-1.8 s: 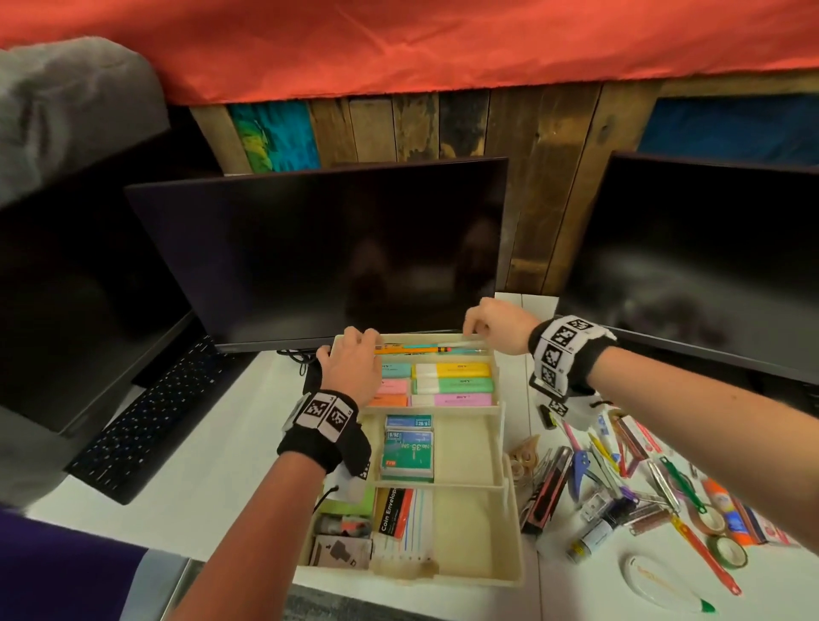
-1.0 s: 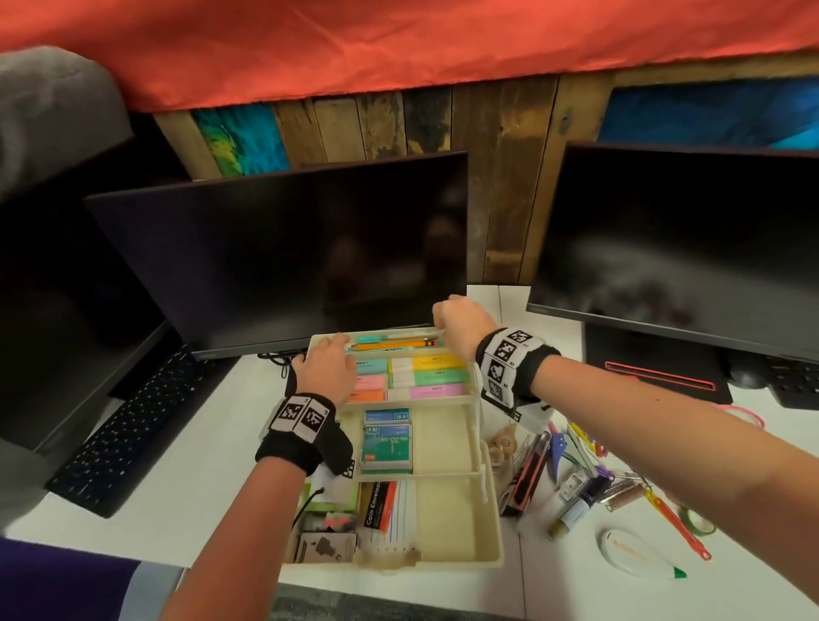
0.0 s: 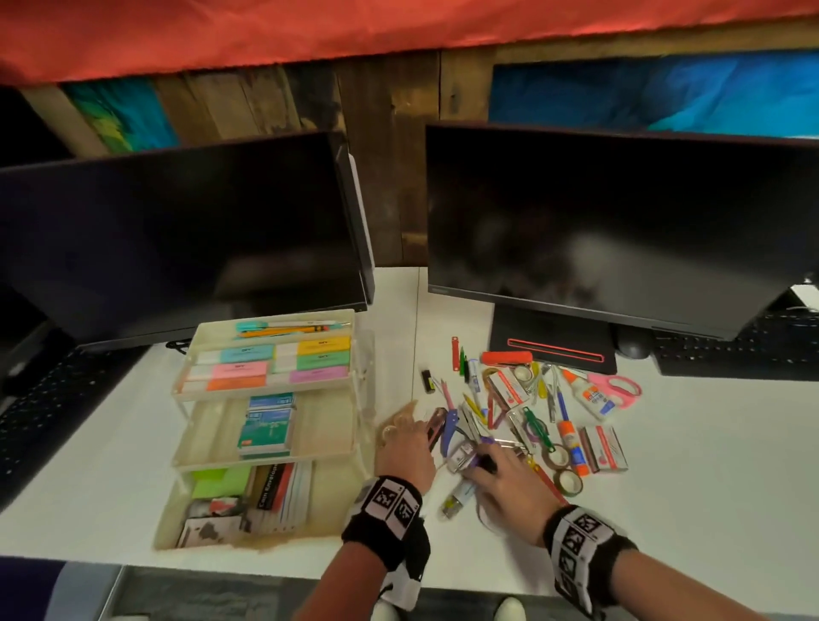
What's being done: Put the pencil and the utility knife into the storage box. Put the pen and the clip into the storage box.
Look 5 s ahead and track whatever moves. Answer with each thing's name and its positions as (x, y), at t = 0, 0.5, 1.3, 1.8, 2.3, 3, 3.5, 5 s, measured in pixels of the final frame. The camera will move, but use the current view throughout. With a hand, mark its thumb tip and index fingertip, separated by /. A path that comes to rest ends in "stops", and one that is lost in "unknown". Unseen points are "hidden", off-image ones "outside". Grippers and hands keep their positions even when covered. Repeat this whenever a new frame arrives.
black stapler: (434, 429) (430, 426) (277, 515) (322, 467) (333, 462) stops
red and white staple box: (503, 388) (503, 388) (503, 388) (503, 388) (503, 388) (518, 381) (624, 393) (616, 436)
left hand: (421, 446)/(421, 432) (422, 456)/(408, 422) (293, 507)/(283, 526) (326, 456)/(324, 458) (320, 464)/(322, 467) (468, 435)/(470, 445) (570, 450)/(561, 427) (464, 440)/(472, 424)
right hand: (485, 502)/(466, 482) (490, 473)/(471, 450) (422, 466)/(405, 456) (448, 463)/(434, 452) (499, 480)/(484, 467) (506, 408)/(492, 390) (616, 397)/(616, 384) (530, 499)/(519, 466)

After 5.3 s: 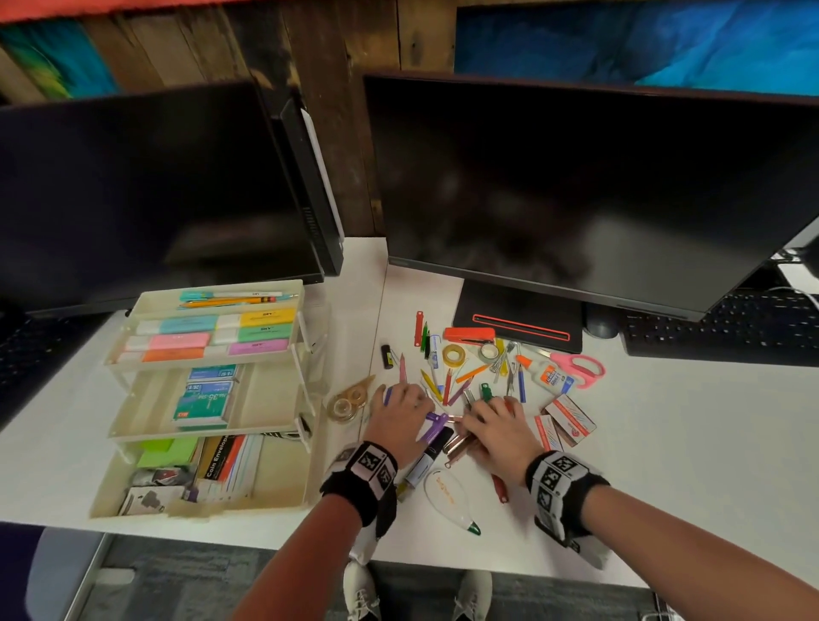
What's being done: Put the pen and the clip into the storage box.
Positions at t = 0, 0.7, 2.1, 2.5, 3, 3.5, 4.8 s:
bunch of purple and metal fastener clips: (434, 429) (449, 412) (417, 377) (414, 379) (433, 393) (434, 394) (429, 378)
bunch of silver and yellow fastener clips: hidden hidden (458, 390) (462, 401) (460, 410) (475, 390) (535, 376)
left hand: (428, 431)/(429, 403) (441, 413)/(435, 393) (412, 361)/(415, 355) (408, 363)/(405, 358) (427, 378)/(431, 372) (433, 384)/(441, 380) (437, 369)/(444, 381)
right hand: (468, 452)/(463, 437) (475, 427)/(470, 430) (457, 390)/(458, 382) (464, 405)/(459, 395) (467, 414)/(465, 398) (469, 381)/(475, 388) (537, 357)/(532, 362)

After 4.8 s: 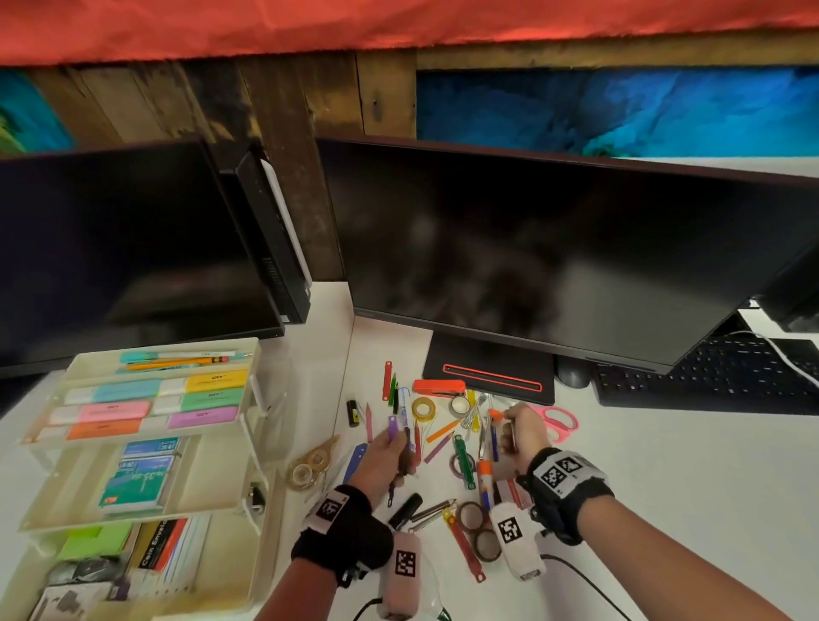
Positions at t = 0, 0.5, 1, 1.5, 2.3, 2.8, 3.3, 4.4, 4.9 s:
bunch of purple and metal fastener clips: (394, 442) (375, 432) (384, 432) (392, 433) (383, 439) (376, 433) (381, 429) (440, 423) (448, 415)
bunch of silver and yellow fastener clips: (507, 435) (475, 417) (488, 435) (507, 434) (482, 428) (465, 412) (470, 407) (516, 423) (496, 430)
left hand: (403, 431)/(411, 445) (393, 433)/(374, 440) (399, 439)/(389, 435) (399, 437)/(392, 458) (393, 434)/(397, 454) (396, 441)/(400, 440) (395, 424)/(408, 445) (447, 417)/(440, 432) (476, 401)/(471, 431)
right hand: (508, 414)/(502, 421) (476, 425)/(488, 421) (481, 421)/(485, 428) (503, 421)/(498, 424) (481, 410)/(470, 414) (464, 401)/(481, 402) (467, 421)/(480, 419) (500, 409)/(501, 415) (480, 428)/(477, 424)

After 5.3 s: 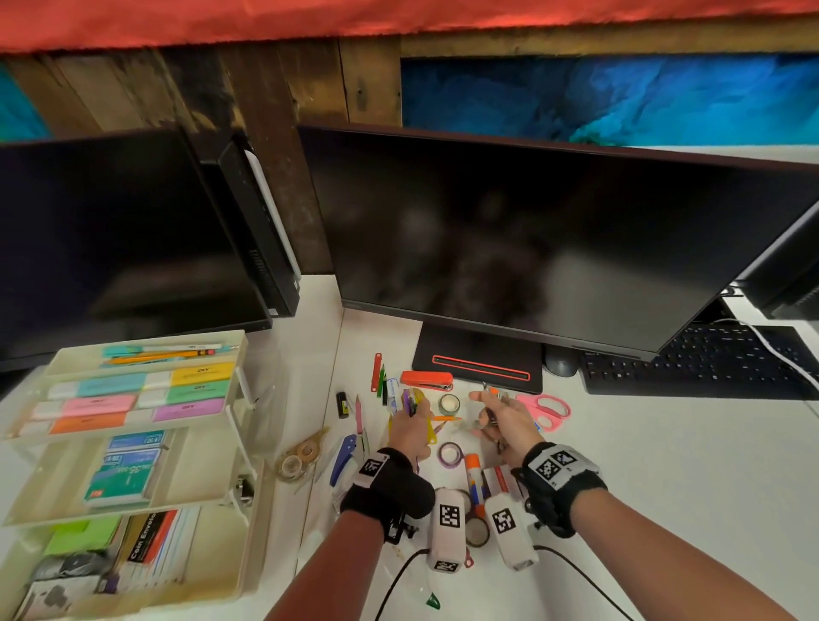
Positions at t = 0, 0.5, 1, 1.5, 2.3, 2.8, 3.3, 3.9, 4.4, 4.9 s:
bunch of purple and metal fastener clips: (411, 406) (429, 415) (425, 407) (415, 404) (402, 409) (421, 407) (352, 392) (352, 458) (426, 487) (421, 484)
bunch of silver and yellow fastener clips: (491, 420) (482, 427) (469, 447) (498, 417) (459, 392) (453, 400) (448, 408) (490, 467) (454, 522) (448, 521)
left hand: (426, 396)/(430, 412) (444, 400)/(452, 413) (436, 398)/(438, 415) (421, 404)/(416, 403) (413, 411)/(398, 402) (418, 416)/(412, 406) (363, 392)/(367, 404) (360, 463)/(366, 470) (412, 497)/(412, 485) (418, 489)/(408, 479)
right hand: (480, 394)/(470, 397) (467, 405)/(456, 410) (457, 434)/(449, 436) (496, 398)/(477, 408) (437, 398)/(445, 408) (448, 403)/(451, 388) (447, 412)/(453, 410) (468, 451)/(469, 465) (451, 538)/(455, 518) (447, 527)/(453, 508)

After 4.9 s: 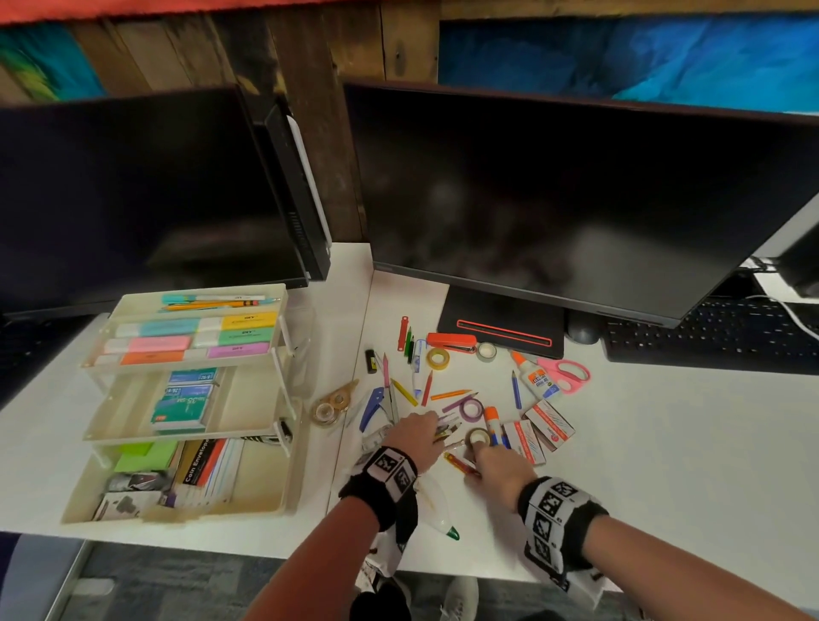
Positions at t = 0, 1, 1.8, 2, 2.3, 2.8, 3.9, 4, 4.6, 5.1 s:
bunch of purple and metal fastener clips: (444, 431) (457, 434) (431, 413) (372, 377) (333, 374) (349, 382) (336, 352) (335, 354) (365, 363) (394, 393)
bunch of silver and yellow fastener clips: (468, 466) (501, 442) (492, 420) (470, 410) (439, 396) (387, 352) (395, 350) (397, 345) (435, 366) (472, 399)
left hand: (442, 435)/(432, 428) (447, 446)/(442, 429) (433, 420)/(429, 410) (385, 389)/(385, 391) (346, 383)/(349, 387) (352, 389)/(345, 388) (344, 358)/(337, 361) (340, 357)/(335, 361) (376, 368)/(376, 378) (408, 381)/(414, 386)
right hand: (468, 470)/(473, 456) (488, 447)/(493, 447) (484, 406)/(480, 413) (458, 390)/(455, 403) (429, 383)/(422, 388) (376, 355)/(385, 360) (390, 359)/(400, 365) (391, 354)/(400, 364) (421, 359)/(426, 365) (449, 395)/(446, 400)

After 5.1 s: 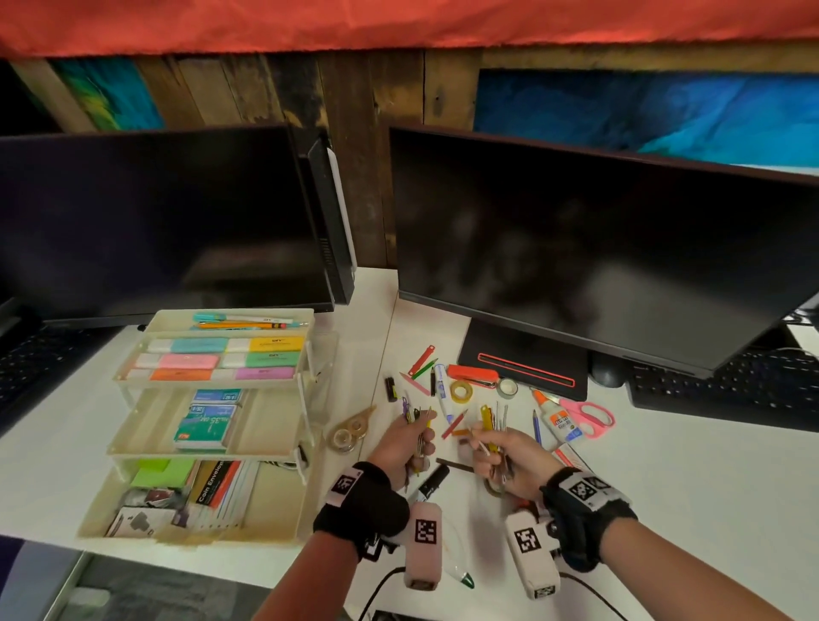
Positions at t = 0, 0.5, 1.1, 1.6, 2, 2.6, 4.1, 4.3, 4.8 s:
bunch of purple and metal fastener clips: (415, 426) (402, 436) (188, 423) (179, 422) (174, 422) (154, 415) hidden hidden hidden
bunch of silver and yellow fastener clips: (494, 439) (484, 446) (360, 425) (258, 447) (237, 448) (223, 452) (158, 424) (155, 418) (149, 418)
left hand: (430, 415)/(435, 421) (417, 419)/(423, 417) (215, 422)/(210, 436) (161, 429)/(155, 435) (187, 412)/(198, 407) (153, 417)/(154, 430) (154, 388)/(167, 400) (157, 382)/(169, 398) (161, 395)/(172, 401)
right hand: (470, 433)/(468, 438) (462, 439)/(452, 431) (341, 411)/(336, 427) (237, 428)/(231, 445) (216, 430)/(210, 446) (200, 438)/(191, 452) (119, 407)/(98, 428) (128, 393)/(93, 424) (138, 399)/(90, 415)

